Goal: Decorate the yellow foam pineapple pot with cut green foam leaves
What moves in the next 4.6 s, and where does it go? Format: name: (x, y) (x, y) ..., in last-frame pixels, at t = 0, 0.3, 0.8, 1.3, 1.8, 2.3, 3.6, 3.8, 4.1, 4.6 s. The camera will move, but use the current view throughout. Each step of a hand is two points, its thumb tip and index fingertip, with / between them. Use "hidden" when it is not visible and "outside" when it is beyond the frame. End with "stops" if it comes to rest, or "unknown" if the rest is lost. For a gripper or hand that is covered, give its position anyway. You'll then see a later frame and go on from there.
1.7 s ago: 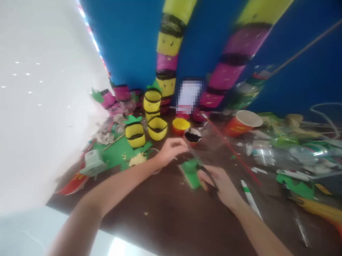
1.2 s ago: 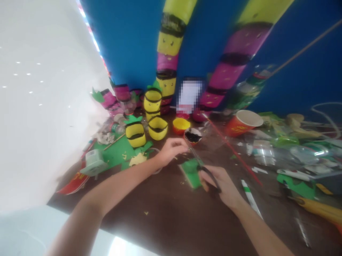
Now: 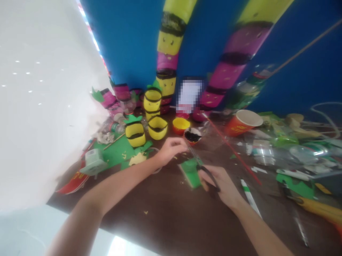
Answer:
black-handled scissors: (203, 168) (203, 169) (212, 167) (213, 169) (214, 171) (213, 172) (214, 172) (214, 171) (214, 171) (218, 165)
left hand: (188, 148)/(185, 151) (188, 148)/(184, 151) (195, 169)/(192, 170) (189, 172)/(187, 170) (187, 164)/(187, 166) (182, 182)/(180, 183) (181, 184)/(181, 184) (180, 186)/(182, 185) (183, 186)/(184, 185) (196, 167)/(195, 164)
right hand: (197, 169)/(208, 187) (197, 169)/(208, 185) (206, 169)/(213, 185) (208, 170)/(215, 186) (207, 171)/(213, 185) (206, 172)/(212, 184) (208, 171)/(212, 185) (208, 171)/(214, 185) (207, 170)/(214, 184) (199, 166)/(204, 161)

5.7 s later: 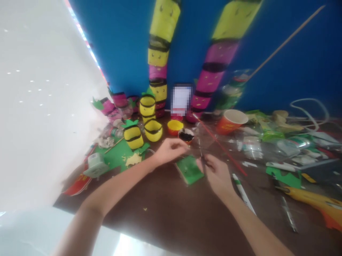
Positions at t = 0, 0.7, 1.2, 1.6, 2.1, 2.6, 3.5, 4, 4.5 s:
black-handled scissors: (203, 159) (196, 162) (195, 162) (195, 160) (194, 160) (196, 158) (209, 159) stops
left hand: (188, 149)/(188, 150) (185, 147)/(182, 150) (185, 148)/(181, 151) (184, 147)/(180, 151) (184, 147)/(181, 150) (184, 146)/(182, 150) (186, 160)/(185, 164) (183, 167)/(179, 167) (182, 162)/(179, 163)
right hand: (194, 161)/(200, 166) (195, 163)/(200, 175) (197, 163)/(198, 175) (193, 163)/(197, 175) (193, 162)/(197, 175) (194, 160)/(203, 174) (197, 158)/(201, 159) (195, 159)/(199, 162) (195, 161)/(198, 162)

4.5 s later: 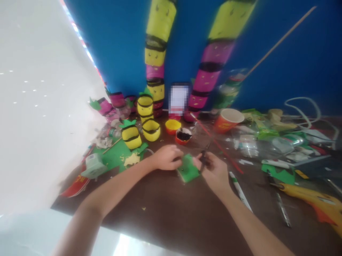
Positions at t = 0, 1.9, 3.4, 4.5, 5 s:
black-handled scissors: (204, 158) (225, 197) (216, 188) stops
yellow foam pineapple pot: hidden hidden (121, 139) (220, 179) (222, 172)
right hand: (193, 159)/(196, 161) (226, 207)/(226, 211) (137, 161)/(143, 166) (231, 205)/(243, 157) outside

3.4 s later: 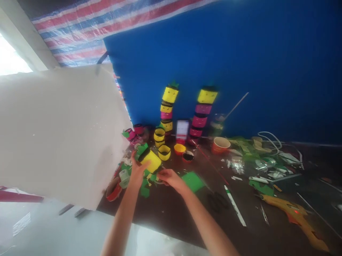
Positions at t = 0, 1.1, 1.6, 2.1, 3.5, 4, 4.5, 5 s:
yellow foam pineapple pot: (151, 161) (211, 186) (214, 183) (203, 179) (190, 180) (192, 181) (198, 180) (201, 181)
yellow hot glue gun: (292, 212) (292, 212) (292, 212) (294, 213) (329, 226) outside (283, 232) (253, 228)
left hand: (150, 161)/(139, 150) (210, 194)/(195, 154) (213, 187)/(197, 156) (202, 182)/(188, 157) (186, 180)/(181, 165) (189, 182)/(181, 165) (198, 183)/(181, 163) (202, 185)/(183, 163)
right hand: (159, 176)/(162, 179) (214, 198)/(220, 173) (295, 209)/(297, 205) (292, 216)/(317, 233) (337, 228)/(322, 234) (335, 231)/(333, 235) (259, 227)/(257, 227) (232, 218)/(235, 223)

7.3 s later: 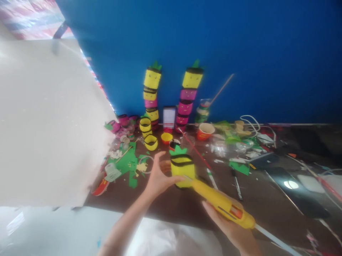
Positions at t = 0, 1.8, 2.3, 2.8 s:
yellow foam pineapple pot: (183, 171) (183, 172) (183, 172) (171, 168)
yellow hot glue gun: (224, 205) (228, 207) (231, 203) (234, 199)
left hand: (184, 178)/(166, 153) (183, 180)/(165, 153) (183, 181)/(165, 154) (170, 172)/(155, 154)

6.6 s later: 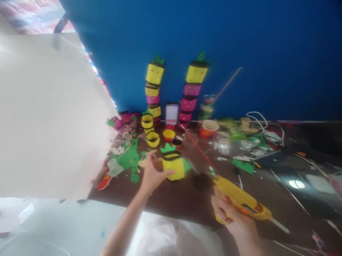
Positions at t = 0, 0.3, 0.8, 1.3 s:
yellow foam pineapple pot: (173, 166) (165, 164) (166, 166) (184, 173)
yellow hot glue gun: (241, 201) (255, 193) (254, 193) (242, 200)
left hand: (173, 170)/(156, 151) (164, 166)/(149, 152) (164, 168)/(150, 153) (184, 179)/(166, 155)
right hand: (219, 195)/(225, 206) (243, 192)/(240, 200) (240, 191)/(241, 202) (217, 196)/(230, 210)

